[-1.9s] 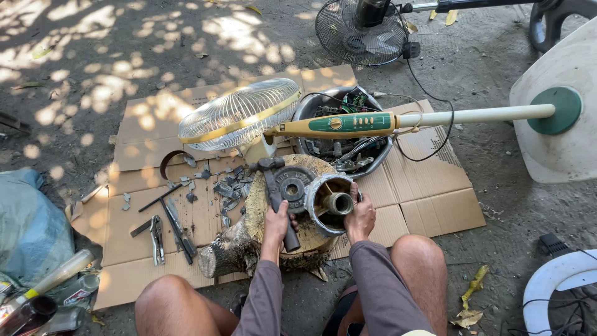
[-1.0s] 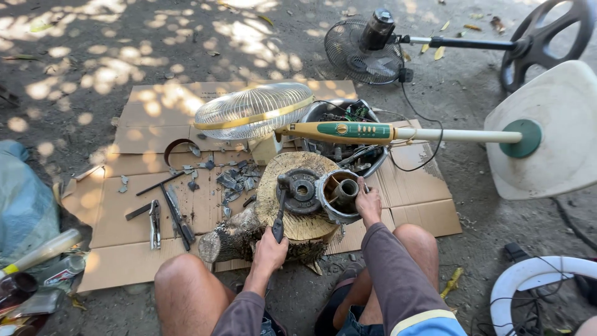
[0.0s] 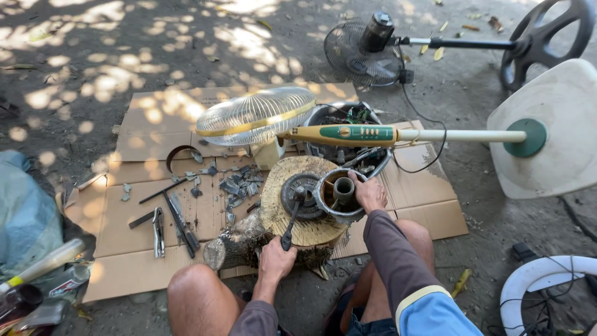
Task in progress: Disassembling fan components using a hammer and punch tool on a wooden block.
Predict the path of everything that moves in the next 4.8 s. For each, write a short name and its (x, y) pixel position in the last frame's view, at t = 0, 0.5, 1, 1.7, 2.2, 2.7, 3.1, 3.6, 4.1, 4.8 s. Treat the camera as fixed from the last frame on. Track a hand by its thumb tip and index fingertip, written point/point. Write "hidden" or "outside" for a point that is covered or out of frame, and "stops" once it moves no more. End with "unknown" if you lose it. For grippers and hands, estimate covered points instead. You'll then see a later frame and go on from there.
gray cast metal motor housing: (341, 194) (346, 191) (345, 186) (346, 183) (346, 182) (323, 189) (326, 185) (323, 190) (325, 196) (324, 190)
left hand: (289, 249)/(288, 250) (296, 241)/(292, 239) (305, 238)/(304, 239) (301, 240)/(299, 241) (303, 242)/(302, 243) (297, 239)/(297, 241) (301, 245)/(299, 247) stops
right hand: (352, 173)/(364, 188) (354, 171)/(365, 180) (348, 199)/(370, 177) (362, 173)/(365, 186) (342, 178)/(368, 174) (323, 210)/(338, 164) (315, 194)/(346, 154) (322, 214)/(339, 162) (326, 228)/(335, 176) (318, 209)/(337, 164)

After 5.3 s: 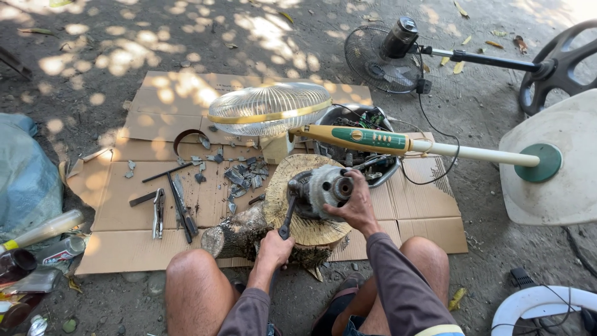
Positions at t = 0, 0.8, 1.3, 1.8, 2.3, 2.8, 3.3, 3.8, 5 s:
ball-peen hammer: (286, 221) (286, 217) (270, 215) (295, 213) (285, 222) (291, 220) (287, 215) (290, 216) (249, 167)
gray cast metal motor housing: (331, 191) (324, 193) (343, 184) (321, 193) (335, 187) (333, 187) (330, 185) (334, 191) (333, 193)
left hand: (291, 243)/(290, 246) (291, 232)/(289, 238) (282, 226)/(281, 232) (301, 229)/(294, 230) (292, 238)/(285, 240) (294, 240)/(291, 239) (294, 233)/(292, 237) (297, 231)/(294, 240) (287, 186)/(285, 179)
right hand: (323, 208)/(345, 175) (318, 209)/(335, 171) (335, 197)/(348, 163) (315, 211)/(324, 171) (341, 170)/(362, 171) (339, 176)/(355, 180) (350, 167)/(355, 184) (357, 176)/(353, 190) (354, 173)/(351, 188)

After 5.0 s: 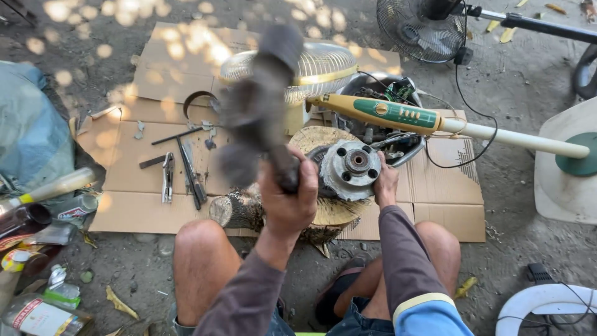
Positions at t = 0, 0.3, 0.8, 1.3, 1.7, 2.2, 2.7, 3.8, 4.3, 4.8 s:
ball-peen hammer: (270, 140) (309, 200) (308, 187) (308, 179) (244, 156) (298, 203) (304, 193) (255, 167) (328, 186) (328, 188)
gray cast metal motor housing: (352, 170) (354, 170) (355, 173) (356, 170) (345, 163) (366, 172) (382, 177) (373, 177) (377, 175) (378, 175)
left hand: (309, 163)/(307, 155) (313, 219)/(308, 224) (316, 204)/(313, 210) (316, 197)/(316, 198) (289, 168)/(286, 160) (301, 221)/(297, 223) (308, 213)/(305, 215) (323, 129)/(307, 133) (330, 205)/(323, 207) (334, 206)/(327, 209)
right hand: (377, 151)/(371, 166) (379, 154)/(376, 167) (381, 155)/(379, 170) (386, 156)/(380, 173) (373, 148)/(373, 162) (396, 156)/(391, 170) (411, 169)/(402, 184) stops

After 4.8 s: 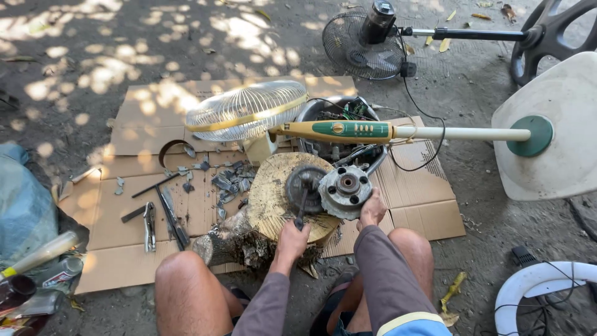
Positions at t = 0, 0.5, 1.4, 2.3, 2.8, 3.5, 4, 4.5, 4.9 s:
ball-peen hammer: (301, 212) (298, 228) (292, 237) (291, 228) (295, 228) (282, 235) (287, 216) (289, 231) (278, 230)
gray cast metal motor housing: (345, 191) (345, 202) (342, 204) (338, 202) (343, 202) (334, 197) (337, 204) (336, 198) (338, 203)
left hand: (310, 229)/(304, 233) (302, 245)/(299, 250) (298, 254)/(293, 256) (300, 243)/(295, 245) (302, 244)/(303, 244) (293, 258)/(289, 261) (295, 235)/(295, 233) (294, 244)/(289, 245) (284, 253)/(282, 256)
right hand: (372, 183)/(368, 193) (370, 185)/(365, 204) (357, 184)/(363, 199) (356, 185)/(359, 203) (362, 187)/(367, 201) (358, 200)/(361, 189) (354, 185)/(365, 197) (354, 181)/(361, 193) (357, 185)/(358, 198)

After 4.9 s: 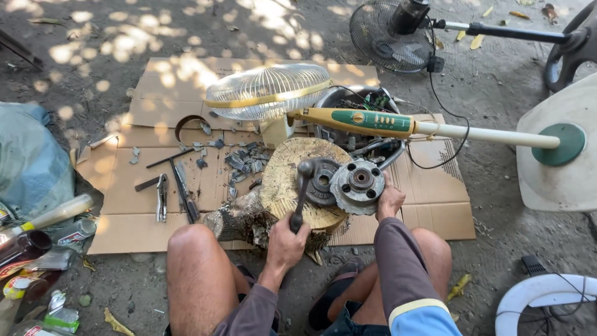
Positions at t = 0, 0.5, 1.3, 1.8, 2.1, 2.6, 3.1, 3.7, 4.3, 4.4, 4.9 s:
ball-peen hammer: (300, 203) (302, 178) (208, 151) (303, 208) (303, 212) (321, 148) (308, 181) (310, 205) (154, 188) (220, 177) (297, 200)
gray cast metal motor housing: (357, 187) (355, 184) (352, 182) (346, 179) (352, 179) (354, 179) (348, 178) (350, 183) (350, 186) (349, 183) (348, 189)
round black weight plate: (322, 181) (322, 181) (322, 181) (322, 181) (322, 181) (334, 156) (327, 175) (336, 178) stops
left hand: (304, 225)/(302, 228) (317, 195)/(313, 192) (304, 164)/(295, 160) (309, 230)/(303, 230) (306, 231)/(301, 226) (325, 160)/(317, 163) (317, 190)/(310, 192) (316, 227)/(312, 216) (247, 153)/(240, 138) (291, 173)/(288, 176) (305, 221)/(300, 220)

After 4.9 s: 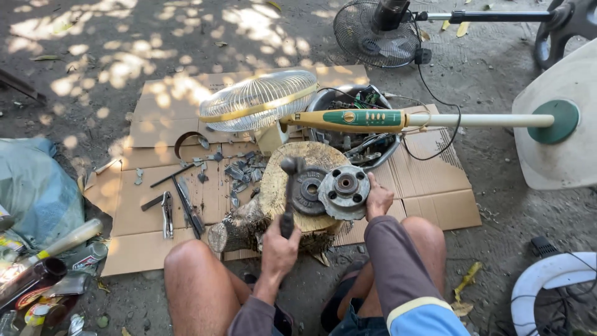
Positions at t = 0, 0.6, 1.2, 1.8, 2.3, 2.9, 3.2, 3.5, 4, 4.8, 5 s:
ball-peen hammer: (289, 207) (303, 220) (293, 201) (299, 218) (292, 184) (296, 220) (299, 220) (266, 188) (303, 217) (295, 199) (294, 214)
gray cast metal motor housing: (344, 191) (348, 185) (347, 188) (349, 187) (349, 187) (349, 189) (346, 189) (350, 190) (349, 181) (345, 189) (350, 180)
left hand: (299, 228)/(295, 227) (305, 235)/(303, 232) (303, 220)/(299, 217) (303, 241)/(300, 236) (312, 202)/(306, 198) (302, 241)/(298, 237) (301, 242)/(300, 240) (307, 195)/(298, 187) (304, 240)/(302, 238) (309, 214)/(305, 211) (304, 241)/(299, 235)
right hand: (365, 170)/(369, 184) (373, 171)/(369, 186) (381, 176)/(373, 189) (379, 177)/(376, 186) (381, 178)/(376, 185) (381, 182)/(374, 187) (382, 179)/(374, 191) (387, 182)/(376, 192) (386, 177)/(374, 186) (377, 181)/(370, 188) (381, 176)/(377, 184)

